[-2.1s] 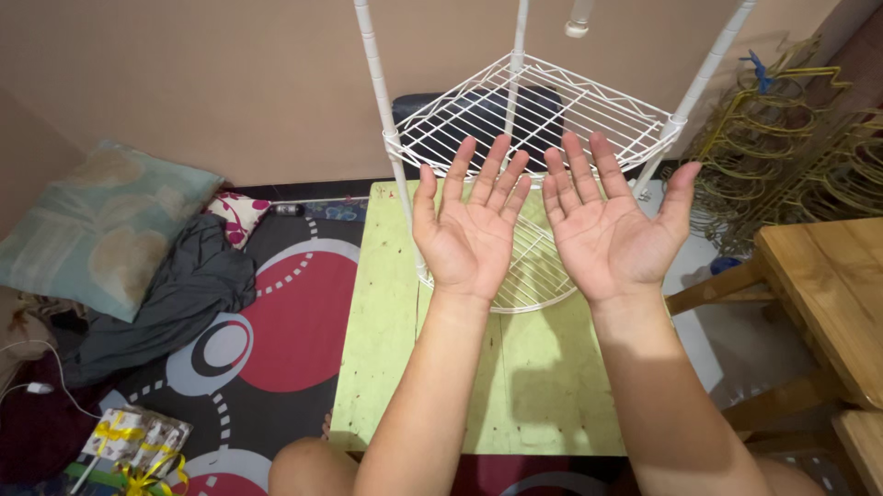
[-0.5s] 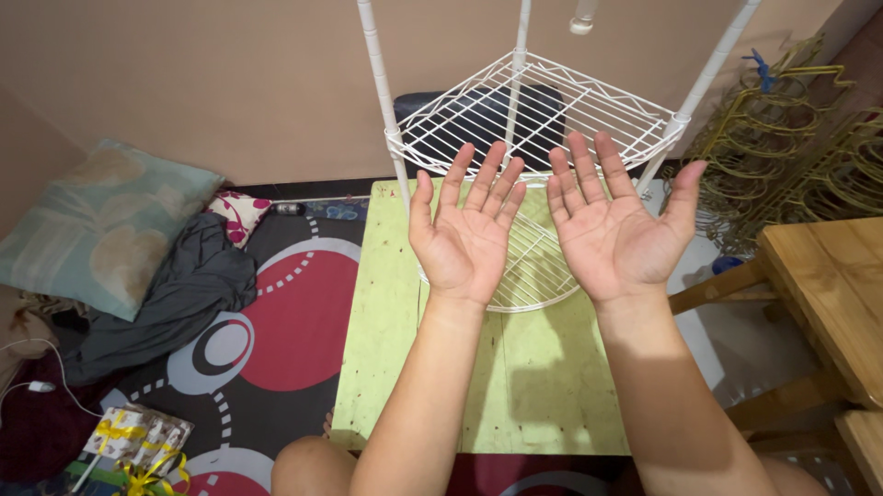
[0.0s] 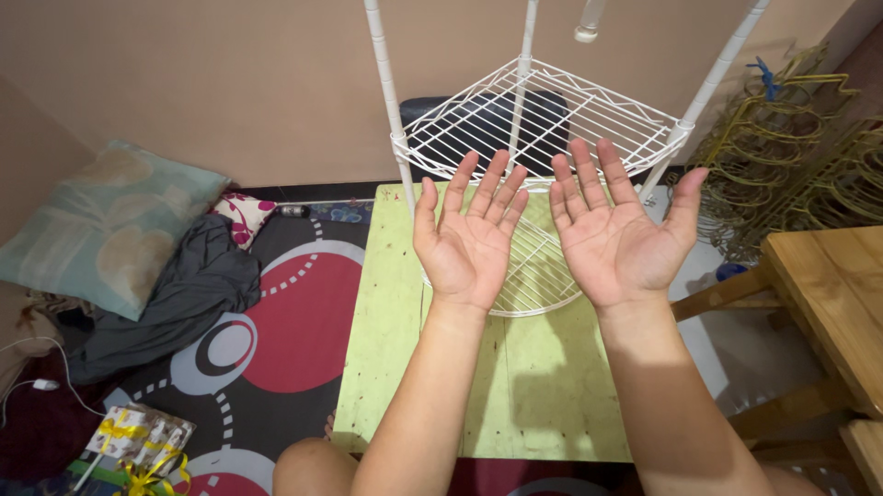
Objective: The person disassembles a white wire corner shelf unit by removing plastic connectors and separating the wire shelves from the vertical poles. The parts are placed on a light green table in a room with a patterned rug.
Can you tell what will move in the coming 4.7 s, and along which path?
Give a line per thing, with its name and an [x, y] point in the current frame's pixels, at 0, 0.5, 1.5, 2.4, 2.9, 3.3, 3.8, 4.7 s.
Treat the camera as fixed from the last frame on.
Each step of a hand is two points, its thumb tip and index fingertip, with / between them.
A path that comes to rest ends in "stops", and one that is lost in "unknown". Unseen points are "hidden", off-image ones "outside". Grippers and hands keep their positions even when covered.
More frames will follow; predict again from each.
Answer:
white wire corner shelf unit: [538, 130] [538, 130] [537, 163] [542, 174] [530, 185] [525, 195] [519, 200] [521, 202]
left hand: [423, 181]/[474, 154] [446, 196]/[474, 180] [422, 273]/[400, 266] [411, 262]/[417, 265] [405, 276]/[410, 278] [400, 293]/[404, 292] [403, 310]/[407, 307] [404, 321]/[410, 321]
right hand: [709, 170]/[600, 144] [668, 181]/[595, 167] [605, 274]/[630, 265] [615, 260]/[613, 257] [609, 272]/[607, 267] [605, 279]/[603, 273] [604, 275]/[606, 267] [605, 285]/[618, 269]

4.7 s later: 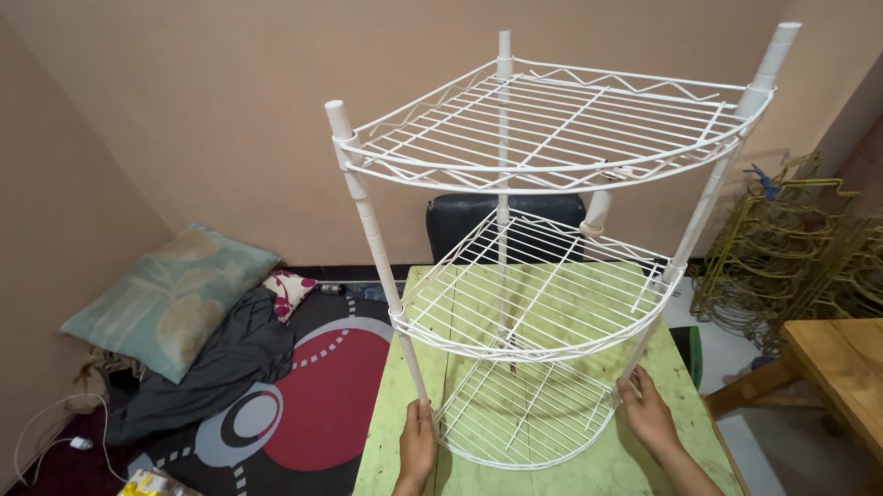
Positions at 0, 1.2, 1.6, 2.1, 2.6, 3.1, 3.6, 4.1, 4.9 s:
white wire corner shelf unit: [535, 295] [539, 318] stops
white plastic foot with metal screw: [590, 229] [590, 229] [590, 229] [606, 236] stops
left hand: [423, 405]/[428, 405] [574, 244]/[574, 209] [609, 207]/[633, 203] stops
right hand: [622, 380]/[635, 364] [611, 274]/[609, 244] [634, 242]/[584, 241] [611, 246]/[601, 230] [648, 236]/[605, 227] [632, 241]/[603, 230] [632, 246]/[606, 223] [638, 242]/[605, 233] [645, 245]/[614, 230]

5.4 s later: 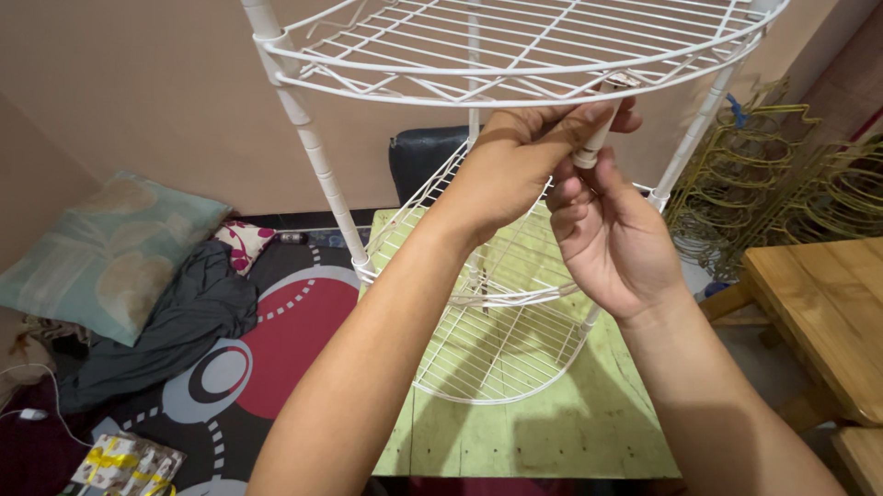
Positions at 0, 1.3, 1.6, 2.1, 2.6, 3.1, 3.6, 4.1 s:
left hand: [595, 114]/[622, 106] [593, 111]/[622, 97] [595, 110]/[624, 97] [589, 114]/[616, 103] [584, 119]/[607, 101] [527, 239]/[513, 218] [531, 243]/[519, 222] [578, 178]/[562, 154]
right hand: [616, 157]/[587, 149] [617, 152]/[590, 150] [611, 158]/[585, 141] [597, 165]/[583, 144] [605, 151]/[581, 151] [617, 156]/[575, 148] [605, 169]/[586, 149] [585, 179]/[619, 156]

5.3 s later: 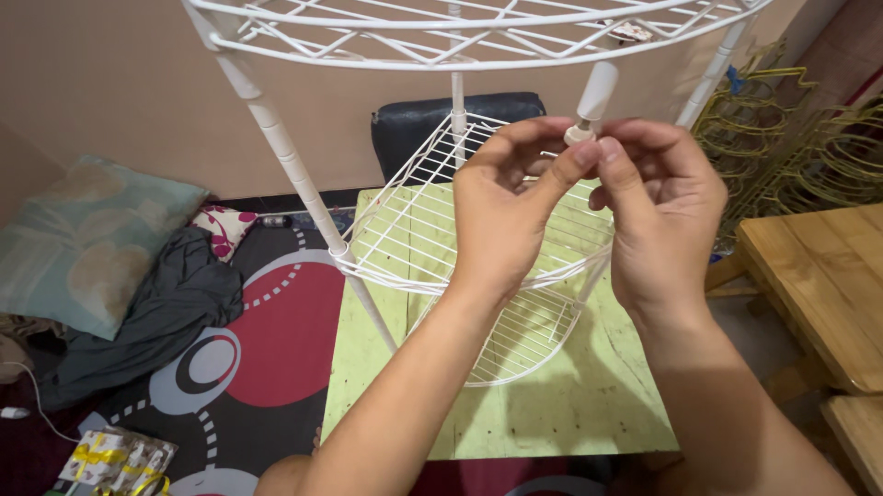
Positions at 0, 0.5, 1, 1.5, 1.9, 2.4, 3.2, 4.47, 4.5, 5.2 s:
left hand: [587, 152]/[573, 125] [556, 130]/[583, 146] [580, 145]/[566, 122] [552, 129]/[582, 134] [560, 141]/[553, 133] [559, 143]/[583, 131] [576, 146]/[578, 124] [555, 116]/[584, 147] [554, 115]/[583, 146] [582, 146]/[565, 122]
right hand: [609, 143]/[613, 129] [600, 138]/[578, 116] [608, 147]/[616, 137] [590, 144]/[577, 118] [585, 146]/[596, 130] [606, 145]/[607, 124] [602, 146]/[608, 132] [593, 138]/[580, 118] [591, 138]/[578, 118] [567, 145]/[605, 138]

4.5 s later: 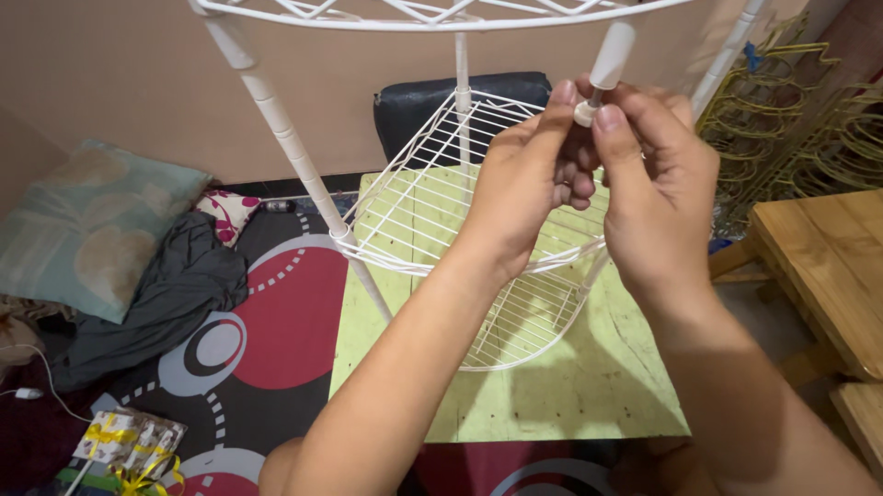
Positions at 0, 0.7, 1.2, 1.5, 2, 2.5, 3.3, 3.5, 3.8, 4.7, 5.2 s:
white plastic foot with metal screw: [586, 112] [585, 111] [587, 107] [582, 124] [636, 205] [669, 290] [616, 337] stops
left hand: [561, 93]/[591, 126] [592, 124]/[574, 100] [577, 119]/[581, 102] [559, 121]/[590, 120] [622, 233]/[616, 203] [654, 314]/[663, 292] [606, 351]/[614, 338] [604, 352]/[610, 340] [584, 376]/[586, 362] [331, 245]/[286, 213] [346, 196]/[342, 177]
right hand: [601, 116]/[587, 95] [575, 125]/[615, 116] [614, 115]/[608, 104] [605, 119]/[587, 109] [652, 209]/[642, 194] [672, 294]/[671, 285] [623, 338]/[621, 331] [623, 341]/[626, 330] [632, 352]/[638, 337] [624, 247]/[654, 217] [586, 218]/[626, 175]

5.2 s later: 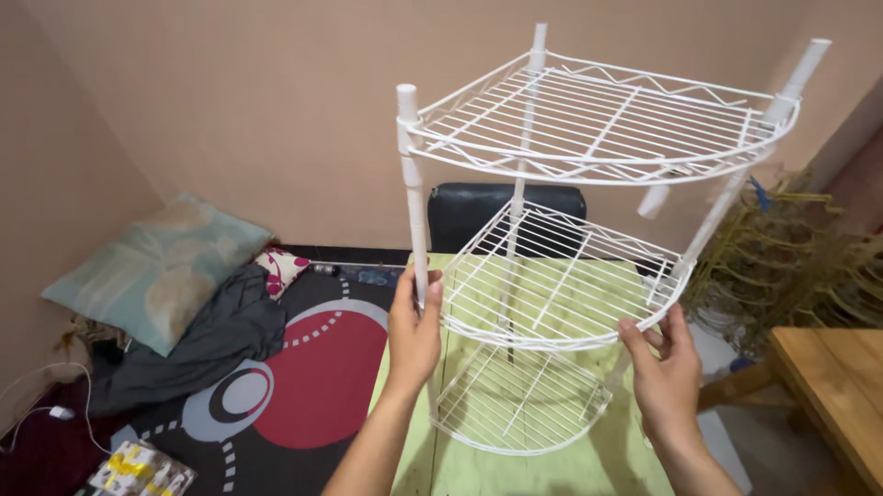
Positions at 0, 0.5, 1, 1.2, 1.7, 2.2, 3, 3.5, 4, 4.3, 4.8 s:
left hand: [436, 282]/[432, 266] [435, 291]/[427, 274] [404, 217]/[406, 193] [402, 181]/[427, 167] [421, 184]/[424, 165] [430, 188]/[421, 167] [429, 194]/[411, 165] [395, 188]/[417, 171] [398, 179]/[415, 170] [398, 178]/[416, 170] [399, 190]/[412, 171]
right hand: [626, 324]/[660, 292] [629, 330]/[661, 298] [664, 308]/[743, 289] [667, 292]/[750, 264] [552, 256]/[558, 229] [453, 191]/[449, 170] [437, 192]/[430, 173] [411, 194]/[418, 177] [413, 194]/[420, 174] [413, 192]/[419, 172] [422, 203]/[435, 185]

